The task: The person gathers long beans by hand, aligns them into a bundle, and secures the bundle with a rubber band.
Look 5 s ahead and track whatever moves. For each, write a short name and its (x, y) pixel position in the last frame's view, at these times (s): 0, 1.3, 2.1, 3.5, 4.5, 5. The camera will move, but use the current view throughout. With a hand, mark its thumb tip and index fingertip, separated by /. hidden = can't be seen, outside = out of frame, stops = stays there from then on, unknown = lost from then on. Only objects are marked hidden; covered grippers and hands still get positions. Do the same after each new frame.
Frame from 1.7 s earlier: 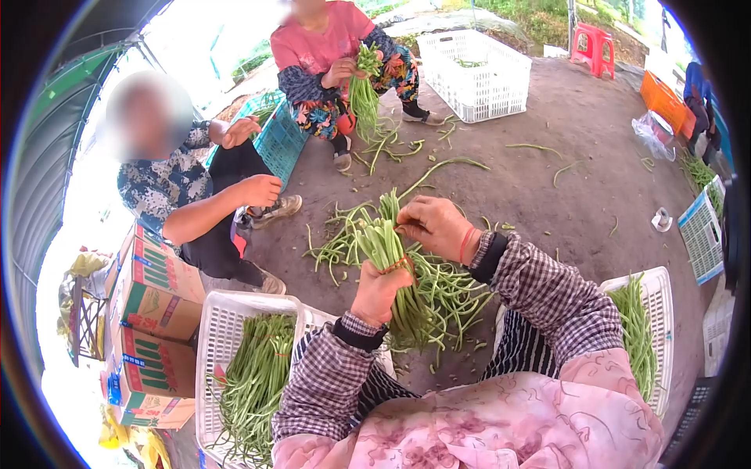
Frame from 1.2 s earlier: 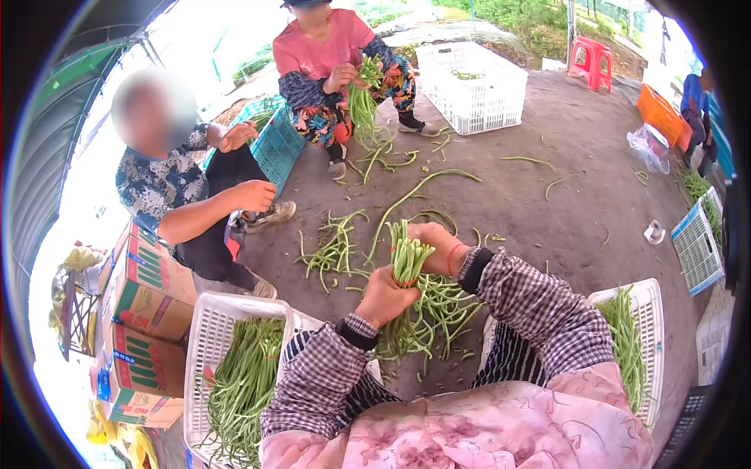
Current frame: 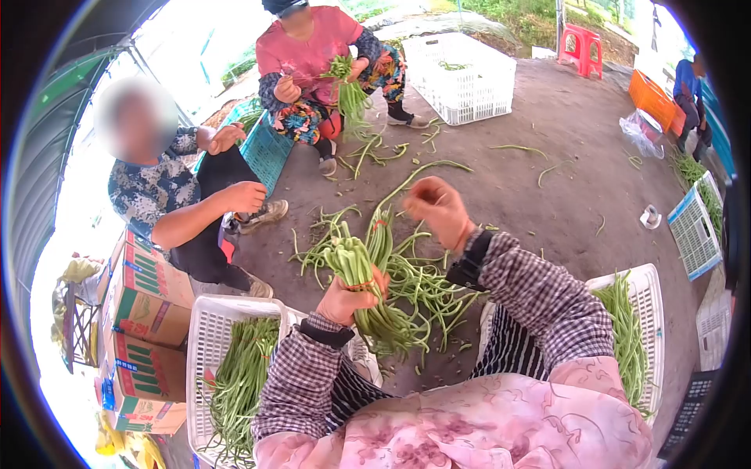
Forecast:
bundle of long green beans: (370, 295) (386, 293) (373, 290) (370, 301) (370, 285) (368, 284)
red rubber band: (360, 285) (386, 293) (375, 298) (336, 269) (354, 277) (354, 278)
red rubber band: (380, 220) (381, 218) (363, 220) (405, 220) (379, 263) (381, 261)
left hand: (374, 301)/(380, 287) (400, 303)/(399, 282) (389, 300)/(387, 288) (356, 277)/(356, 269) (377, 274)/(373, 266) (373, 274)/(368, 262)
right hand: (404, 209)/(401, 205) (367, 191)/(375, 201) (378, 217)/(383, 199) (413, 212)/(409, 213) (387, 263)/(384, 272) (378, 264)/(380, 275)

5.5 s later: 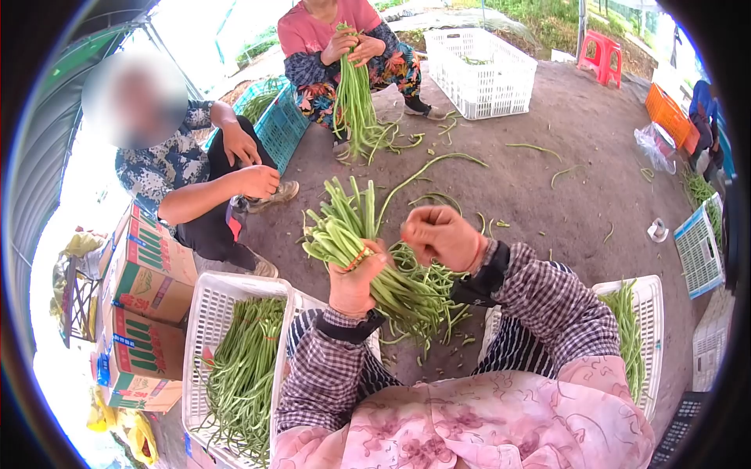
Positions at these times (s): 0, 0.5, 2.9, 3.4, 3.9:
bundle of long green beans: (378, 270) (383, 268) (385, 200) (380, 219) (392, 259)
red rubber band: (357, 259) (374, 256) hidden hidden hidden
left hand: (383, 258)/(379, 248) (397, 251)/(393, 244) (374, 233)/(383, 236) (372, 235)/(379, 233) (373, 256)/(370, 243)
right hand: (410, 223)/(412, 238) (406, 232)/(406, 247) (411, 215)/(409, 221) (408, 222)/(406, 232) (405, 223)/(409, 223)

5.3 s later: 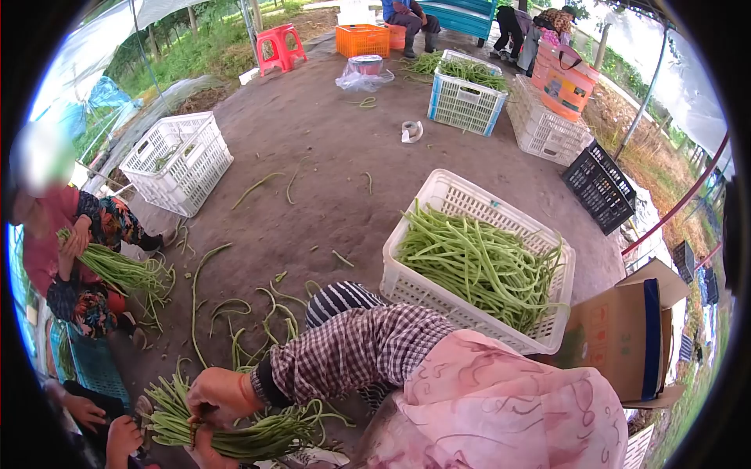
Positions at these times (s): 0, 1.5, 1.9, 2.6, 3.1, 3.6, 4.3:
bundle of long green beans: (229, 436) (210, 434) (217, 438) (229, 439) (246, 427) (250, 420) (207, 431)
red rubber band: hidden (190, 434) (189, 430) (201, 425) (206, 399) (193, 371) (190, 398)
left hand: (196, 423)/(206, 416) (204, 427)/(197, 422) (212, 423)/(196, 410) (224, 425)/(212, 409) (234, 408)/(222, 390) (235, 400)/(234, 394) (185, 413)/(184, 410)
right hand: (211, 421)/(204, 414) (177, 372)/(152, 361) (202, 423)/(189, 417) (209, 415)/(201, 413) (213, 390)/(203, 386) (197, 366)/(191, 363) (190, 397)/(187, 397)

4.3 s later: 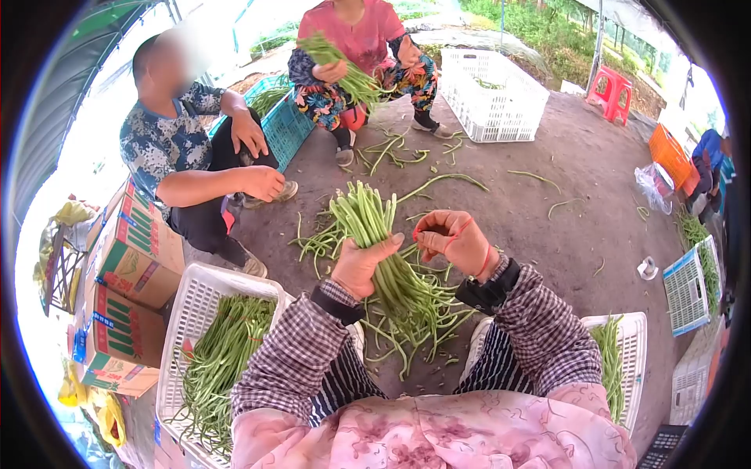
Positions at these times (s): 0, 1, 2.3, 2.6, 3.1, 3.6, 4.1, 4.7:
bundle of long green beans: (387, 264) (374, 261) (391, 252) (401, 252) (403, 258) (400, 275) (401, 261) (391, 275)
red rubber band: (418, 236) (396, 227) hidden hidden hidden hidden hidden hidden
left hand: (395, 237)/(393, 234) (380, 238)/(377, 230) (412, 288)/(405, 278) (415, 300)/(412, 289) (410, 315)/(413, 300) (399, 278)/(400, 266) (404, 269)/(412, 241) (402, 271)/(410, 245)
right hand: (421, 235)/(414, 232) (422, 216)/(416, 216) (423, 226)/(422, 220) (433, 207)/(430, 212) (434, 249)/(401, 230) (423, 227)/(412, 226) (408, 232)/(398, 229) (413, 249)/(399, 236)

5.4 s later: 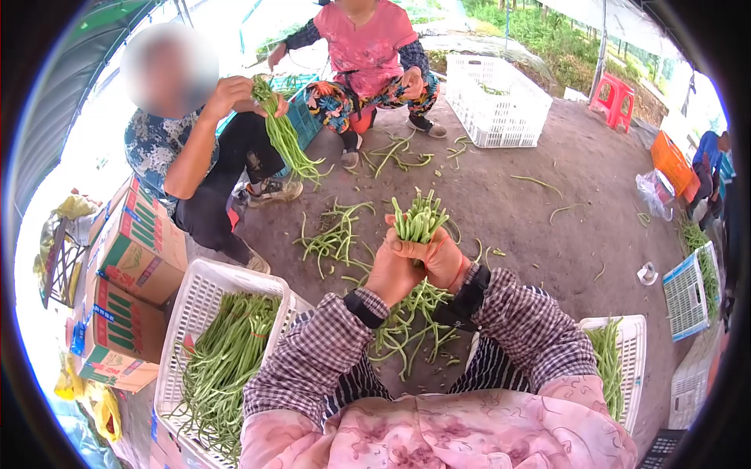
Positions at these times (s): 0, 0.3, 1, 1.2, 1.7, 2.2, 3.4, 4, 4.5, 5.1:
bundle of long green beans: (417, 252) (417, 272) (428, 265) (452, 256) (507, 238) (512, 239) (524, 246) (445, 300) (431, 303) (445, 284)
red rubber band: hidden hidden hidden hidden hidden hidden hidden hidden (439, 286) (425, 259)
left hand: (426, 260)/(423, 233) (429, 266)/(428, 240) (379, 246)/(377, 240) (372, 263)/(368, 258) (358, 286)/(354, 282) (383, 286)/(380, 282) (385, 284)/(383, 280) (432, 281)/(449, 266) (430, 260)/(415, 265) (378, 234)/(373, 263)
right hand: (398, 247)/(394, 223) (406, 241)/(400, 220) (433, 233)/(425, 230) (473, 211)/(464, 207) (562, 185)/(551, 183) (546, 189)/(536, 187) (554, 205)/(548, 202) (428, 286)/(414, 268) (425, 318)/(409, 299) (435, 267)/(428, 258)

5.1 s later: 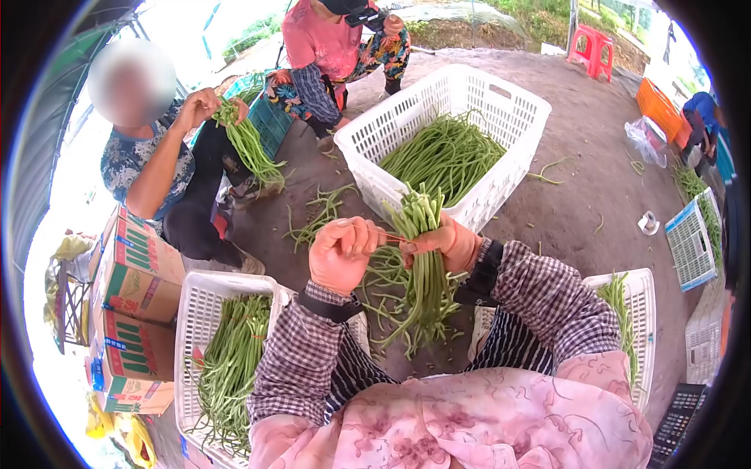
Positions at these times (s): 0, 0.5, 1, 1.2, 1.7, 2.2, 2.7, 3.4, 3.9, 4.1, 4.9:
bundle of long green beans: (426, 260) (413, 267) (409, 265) (405, 263) (402, 251) (402, 260) (377, 277) (385, 281) (367, 277) (364, 272) (370, 264)
left hand: (343, 220)/(343, 251) (374, 223)/(374, 198) (335, 204)/(365, 196) (326, 198)/(355, 196) (354, 207)/(366, 199) (428, 266)/(405, 200) (405, 262)/(395, 212) (392, 294)/(398, 274) (374, 283)/(382, 255) (379, 267)/(378, 244) (352, 218)/(372, 224)
right hand: (412, 245)/(404, 235) (411, 237)/(401, 239) (407, 245)/(399, 233) (401, 237)/(394, 219) (402, 230)/(389, 213) (392, 236)/(380, 221) (405, 232)/(396, 212) (420, 277)/(433, 258) (417, 270)/(434, 248) (410, 266)/(428, 250) (418, 222)/(429, 240)

